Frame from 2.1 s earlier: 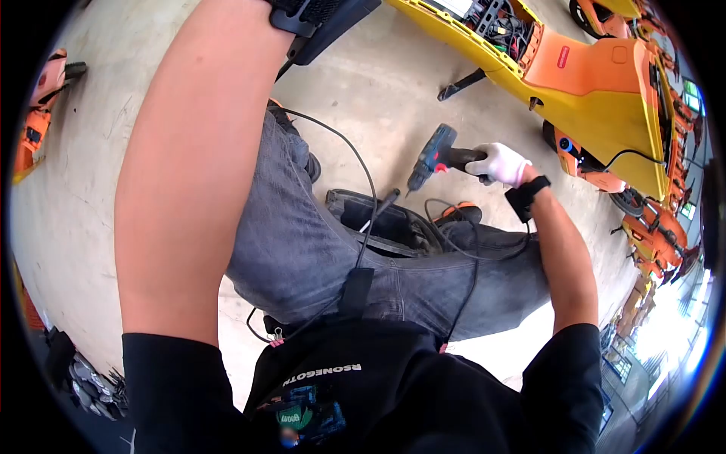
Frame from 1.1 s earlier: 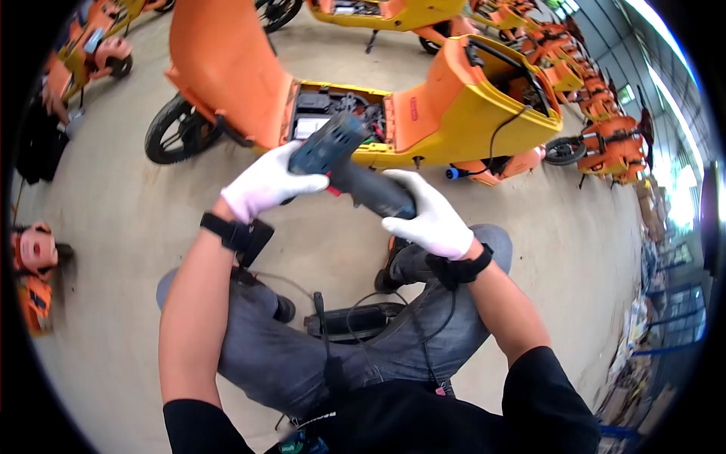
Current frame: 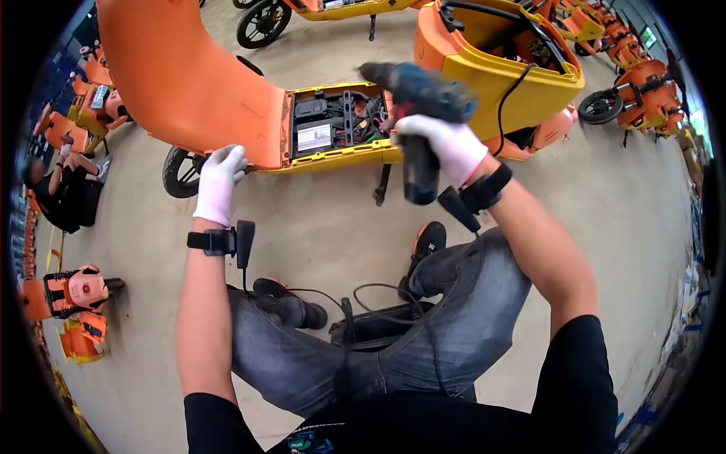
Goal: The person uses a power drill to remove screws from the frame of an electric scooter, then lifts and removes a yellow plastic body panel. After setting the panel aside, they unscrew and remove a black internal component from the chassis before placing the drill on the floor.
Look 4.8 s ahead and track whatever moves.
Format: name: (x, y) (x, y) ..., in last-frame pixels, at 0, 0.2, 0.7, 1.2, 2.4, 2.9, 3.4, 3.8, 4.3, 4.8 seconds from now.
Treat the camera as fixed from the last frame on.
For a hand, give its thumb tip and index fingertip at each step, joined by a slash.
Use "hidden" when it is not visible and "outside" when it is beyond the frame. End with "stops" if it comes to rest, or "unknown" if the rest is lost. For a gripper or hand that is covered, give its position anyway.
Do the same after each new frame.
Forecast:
blue and black cordless drill: (424, 104) (450, 104) (425, 124) (422, 132) (413, 135) (406, 138) (403, 137) (402, 140) (400, 134) (403, 133)
left hand: (239, 144)/(239, 142) (214, 140)/(214, 147) (210, 136)/(200, 134) (209, 137)/(206, 139) (207, 138)/(203, 134) (207, 137)/(204, 134) (207, 138)/(204, 133) (208, 138)/(203, 137) (207, 138)/(204, 135) (207, 143)/(202, 142)
right hand: (401, 121)/(394, 114) (429, 117)/(424, 111) (418, 147)/(416, 141) (418, 153)/(417, 146) (408, 155)/(411, 152) (398, 156)/(403, 159) (394, 155)/(396, 155) stops

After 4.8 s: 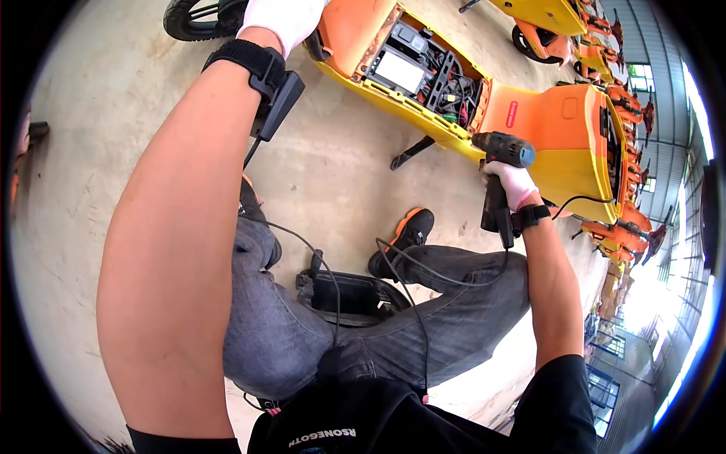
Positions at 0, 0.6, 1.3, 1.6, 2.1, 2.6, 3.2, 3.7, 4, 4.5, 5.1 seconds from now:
blue and black cordless drill: (505, 153) (504, 155) (507, 155) (537, 154) (569, 191) (575, 197) (582, 202) (584, 205) (586, 205) (580, 201) (580, 204)
left hand: outside outside outside (329, 15)/(306, 12) (552, 109)/(522, 100) (590, 113)/(565, 96) (565, 43)/(541, 52) (601, 109)/(594, 104) (608, 117)/(602, 106) (576, 106)/(577, 102) (588, 216)/(562, 214)
right hand: (485, 164)/(486, 163) (487, 168)/(488, 168) (489, 166)/(489, 167) (522, 162)/(512, 149) (556, 207)/(537, 175) (558, 212)/(545, 175) (565, 225)/(551, 185) (574, 238)/(552, 203) (580, 241)/(555, 208) (570, 226)/(548, 198) (562, 232)/(541, 208)

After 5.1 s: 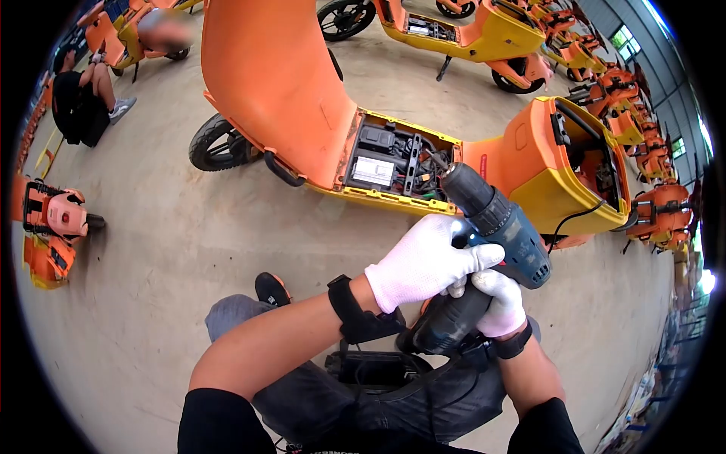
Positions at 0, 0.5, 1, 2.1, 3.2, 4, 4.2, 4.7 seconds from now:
blue and black cordless drill: (499, 238) (497, 238) (533, 208) (495, 156) (415, 215) (491, 214) (498, 214) (485, 213)
left hand: (501, 249)/(486, 256) (499, 251)/(487, 247) (460, 209)/(451, 226) (500, 309)/(484, 324) (297, 72)/(319, 74) (310, 133)/(310, 145) (290, 146)/(278, 165) (288, 152)/(282, 148)
right hand: (481, 274)/(459, 258) (477, 278)/(455, 247) (512, 208)/(502, 191) (468, 152)/(464, 150) (367, 224)/(373, 202) (472, 225)/(472, 213) (486, 229)/(488, 222) (476, 231)/(478, 230)

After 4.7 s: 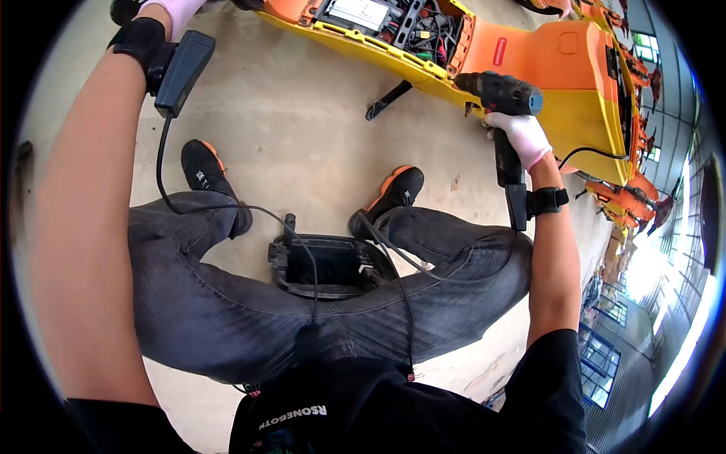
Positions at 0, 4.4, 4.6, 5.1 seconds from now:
right hand: (487, 116)/(489, 116) (486, 117)/(481, 108) (483, 107)/(482, 99) (479, 109)/(479, 101)

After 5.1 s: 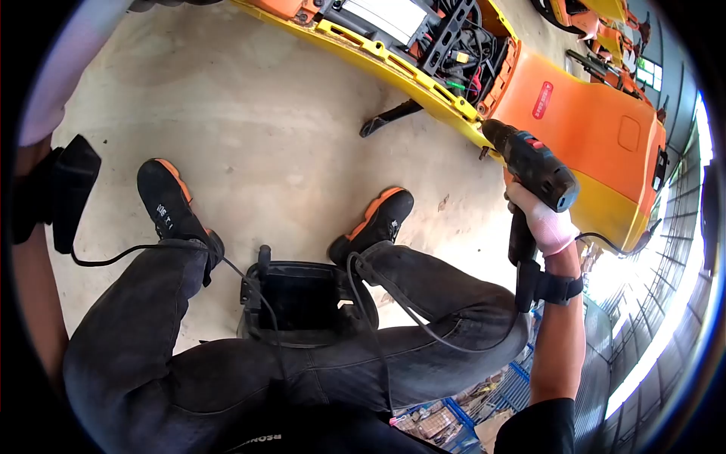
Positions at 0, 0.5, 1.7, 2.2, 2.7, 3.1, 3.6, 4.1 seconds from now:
blue and black cordless drill: (533, 170) (535, 173) (609, 298) (591, 290) (588, 286) (594, 301) (607, 333) (612, 369)
right hand: (512, 185)/(513, 172) (514, 189)/(514, 176) (597, 297)/(607, 262) (576, 309)/(579, 271) (586, 301)/(580, 269) (575, 306)/(605, 284) (593, 347)/(600, 322) (611, 388)/(611, 372)

